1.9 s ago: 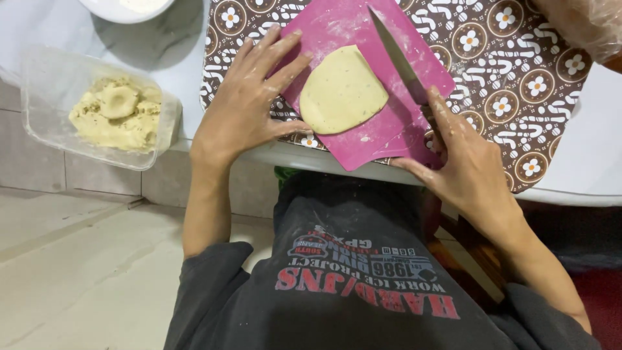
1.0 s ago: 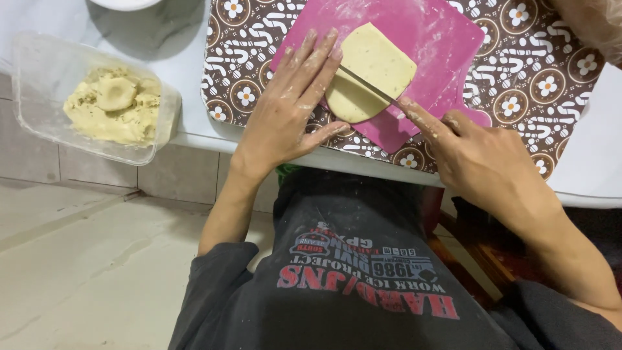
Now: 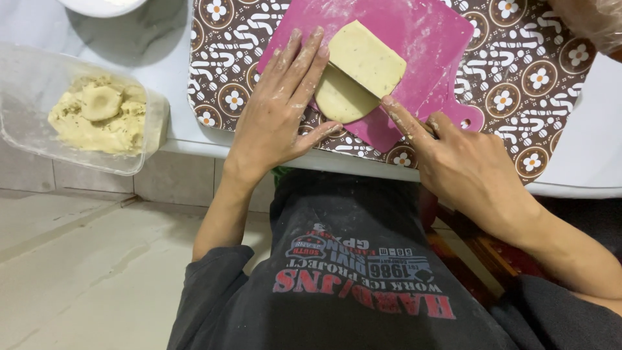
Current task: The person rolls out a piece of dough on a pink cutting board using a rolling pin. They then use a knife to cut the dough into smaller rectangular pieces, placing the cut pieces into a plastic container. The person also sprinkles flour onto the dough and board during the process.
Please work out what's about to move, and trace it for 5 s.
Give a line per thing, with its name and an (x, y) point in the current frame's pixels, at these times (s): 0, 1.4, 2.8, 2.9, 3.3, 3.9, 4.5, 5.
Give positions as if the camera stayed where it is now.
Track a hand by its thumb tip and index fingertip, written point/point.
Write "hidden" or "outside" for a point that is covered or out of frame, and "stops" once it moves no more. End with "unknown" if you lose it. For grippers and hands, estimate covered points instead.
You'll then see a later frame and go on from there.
kitchen knife with wooden handle: (369, 92) (367, 91) (365, 94) (365, 94) (361, 99) (439, 69) (463, 49) (471, 25)
flat slab of dough: (362, 68) (362, 68) (362, 68) (362, 68) (362, 68) (362, 68) (380, 56) (385, 77)
half-round piece of dough: hidden hidden (340, 104) (340, 104) (340, 104) (345, 111) (279, 84) (89, 93)
left hand: (347, 124)/(326, 48) (350, 128)/(327, 46) (347, 130)/(326, 50) (348, 132)/(325, 49) (350, 138)/(323, 49) (348, 132)/(341, 93) (233, 83)/(255, 68) (102, 116)/(84, 87)
right hand: (423, 144)/(390, 97) (425, 143)/(386, 95) (420, 146)/(383, 100) (421, 149)/(386, 101) (414, 149)/(380, 103) (424, 145)/(473, 56) (479, 97)/(488, 76) (496, 57)/(492, 31)

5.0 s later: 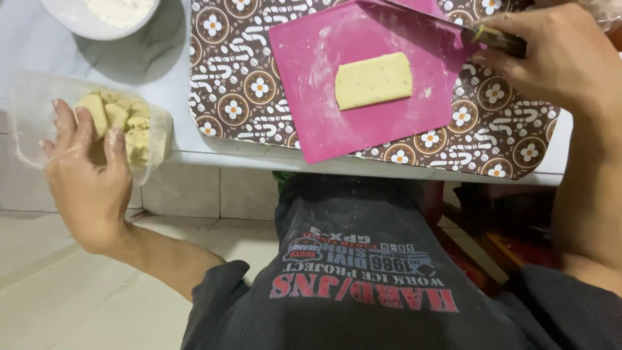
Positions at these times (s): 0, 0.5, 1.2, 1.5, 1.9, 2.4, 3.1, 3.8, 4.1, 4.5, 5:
kitchen knife with wooden handle: (452, 26) (434, 42) (406, 68) (406, 63) (402, 80) (397, 82) (392, 80) (392, 79) (390, 77) (416, 55) (450, 32)
pink cutting board: (364, 73) (359, 74) (350, 76) (353, 85) (358, 91) stops
flat slab of dough: (373, 81) (369, 79) (362, 77) (366, 87) (365, 92) stops
thin strip of dough: hidden hidden hidden hidden hidden hidden hidden (393, 68) (393, 68) (393, 68) (405, 75)
left hand: (106, 135)/(88, 109) (161, 106)/(95, 71) (339, 115)/(342, 74) (353, 130)/(344, 89) (375, 129)/(358, 43) (368, 109)/(369, 33) (368, 108)/(367, 35) (368, 119)/(366, 35) (367, 120)/(362, 30) (365, 88)/(344, 1) (406, 63)/(390, 69)

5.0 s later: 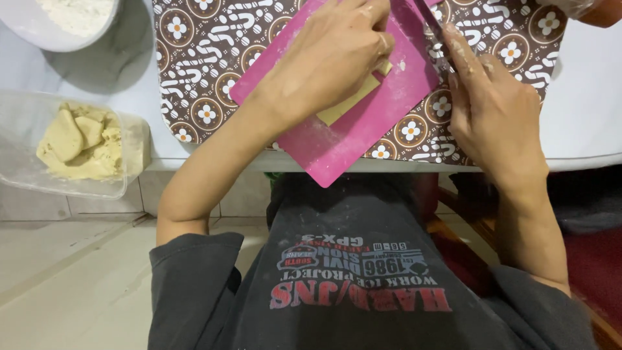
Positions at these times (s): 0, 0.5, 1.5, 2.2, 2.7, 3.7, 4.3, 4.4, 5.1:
kitchen knife with wooden handle: (430, 19) (436, 19) (437, 17) (387, 11) (342, 104) (331, 109) stops
pink cutting board: (342, 89) (342, 89) (342, 89) (340, 89) (337, 89) (328, 88) stops
thin strip of dough: (385, 68) (278, 87) (72, 123) (66, 137) stops
right hand: (459, 78)/(452, 26) (461, 74)/(454, 24) (461, 72)/(454, 18) (428, 58)/(408, 20) (383, 172)/(363, 124) (378, 179)/(347, 127) (379, 179)/(347, 125) (378, 178)/(346, 124) (383, 168)/(358, 122)

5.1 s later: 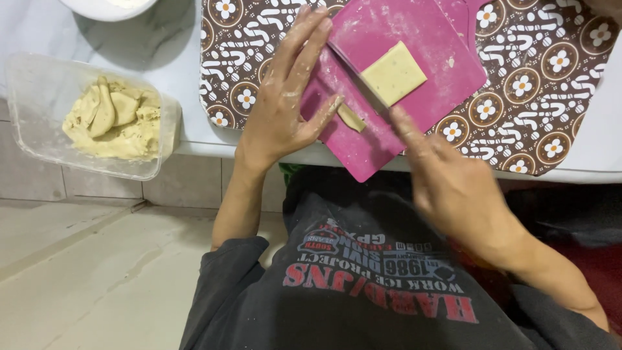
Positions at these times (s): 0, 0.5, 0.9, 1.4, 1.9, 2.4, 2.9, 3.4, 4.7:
kitchen knife with wooden handle: (374, 97) outside outside (504, 1) outside (436, 1) (435, 59) (417, 71) (412, 68)
pink cutting board: (389, 78) (389, 78) (389, 78) (389, 78) (374, 68) (383, 72) (378, 56) (366, 69) (362, 80)
flat slab of dough: (394, 74) (394, 74) (394, 74) (394, 74) (394, 74) (392, 77) (373, 64) (367, 76) (361, 78)
small sliver of dough: (350, 117) (348, 114) (232, 125) (83, 139) hidden hidden hidden hidden hidden
left hand: (346, 90)/(327, 27) (363, 128)/(365, 116) (337, 107)/(351, 111) (84, 115)/(90, 105) (119, 119)/(87, 104) (381, 197)/(365, 122) (279, 103)/(293, 77) (373, 117)/(345, 61) (359, 132)/(334, 66)
right hand: (420, 164)/(404, 114) (616, 117)/(592, 135) outside/(604, 77) (520, 44)/(528, 42) (443, 10)/(462, 12) (457, 28)/(474, 30) (466, 93)/(474, 89) (443, 109)/(451, 93) (441, 98)/(451, 84)

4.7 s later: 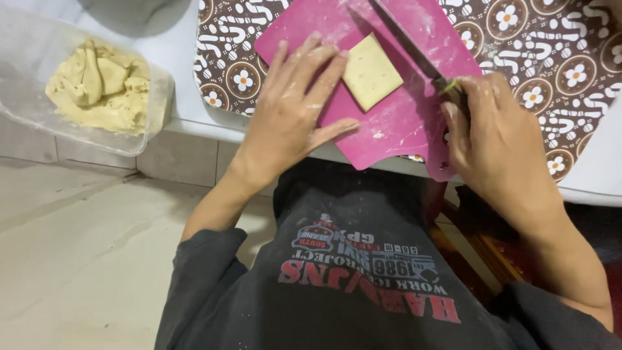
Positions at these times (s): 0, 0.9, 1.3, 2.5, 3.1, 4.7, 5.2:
kitchen knife with wooden handle: (426, 66) (405, 73) (422, 84) (400, 80) hidden hidden hidden
pink cutting board: (371, 73) (378, 62) stops
left hand: (362, 128)/(344, 55) (347, 70)/(354, 47) (363, 71)/(377, 32) (367, 88)/(374, 22) (336, 52)/outside (353, 134)/(308, 66) (356, 132)/(306, 74)
right hand: (451, 102)/(463, 89) (429, 116)/(435, 92) (445, 133)/(451, 107) (439, 164)/(413, 108) (459, 132)/(457, 81) unknown

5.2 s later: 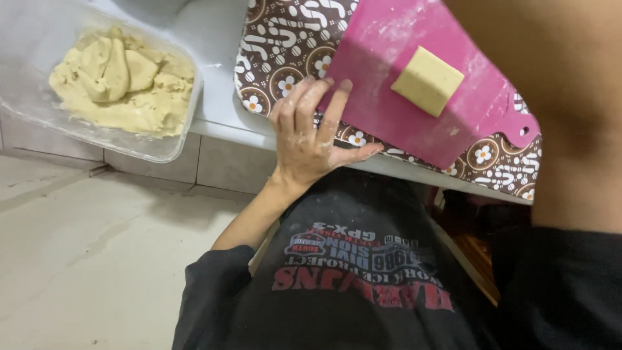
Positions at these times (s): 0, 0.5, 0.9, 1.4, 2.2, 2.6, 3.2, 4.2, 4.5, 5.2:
left hand: (384, 147)/(343, 87) (378, 148)/(337, 85) (377, 146)/(337, 85) (380, 147)/(340, 85) (379, 146)/(338, 87) (378, 146)/(339, 86) (372, 139)/(342, 88) (363, 132)/(342, 89) stops

